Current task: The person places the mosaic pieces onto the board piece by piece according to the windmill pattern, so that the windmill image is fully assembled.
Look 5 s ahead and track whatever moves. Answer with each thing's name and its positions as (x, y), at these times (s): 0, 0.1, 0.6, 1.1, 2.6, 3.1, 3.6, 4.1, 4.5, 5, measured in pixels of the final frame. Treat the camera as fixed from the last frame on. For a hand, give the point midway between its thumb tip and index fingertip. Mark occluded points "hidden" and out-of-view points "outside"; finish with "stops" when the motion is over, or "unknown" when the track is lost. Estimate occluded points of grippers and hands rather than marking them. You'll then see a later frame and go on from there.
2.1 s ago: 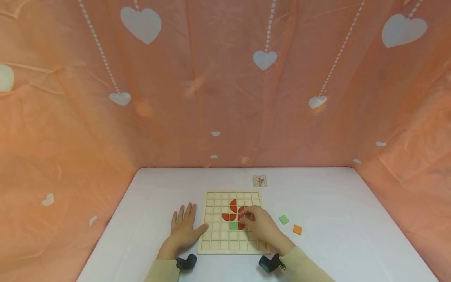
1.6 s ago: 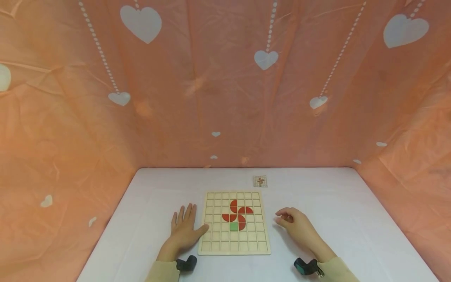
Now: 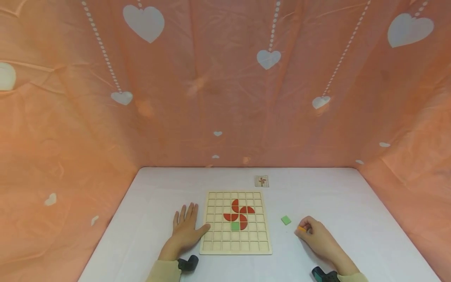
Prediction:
orange square mosaic tile: (302, 230) (302, 229) hidden hidden (236, 233) stops
right hand: (295, 230) (295, 230) (281, 222) (250, 226) (230, 236) (228, 235) (233, 231) (261, 218) (277, 217) (282, 218)

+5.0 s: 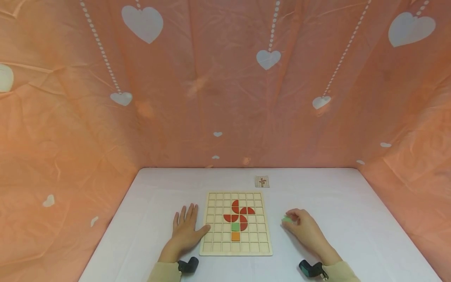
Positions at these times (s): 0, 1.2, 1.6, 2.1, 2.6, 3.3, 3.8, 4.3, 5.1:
green square mosaic tile: (287, 220) (287, 219) (287, 220) (269, 221) (251, 231) (237, 244) stops
right hand: (282, 219) (283, 221) (284, 221) (268, 219) (249, 230) (233, 243) (233, 244) stops

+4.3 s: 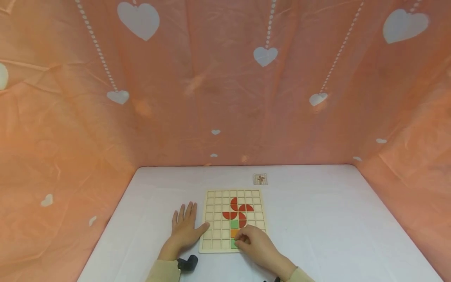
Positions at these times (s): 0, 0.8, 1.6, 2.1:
right hand: (232, 243) (232, 244) (264, 203) (261, 209)

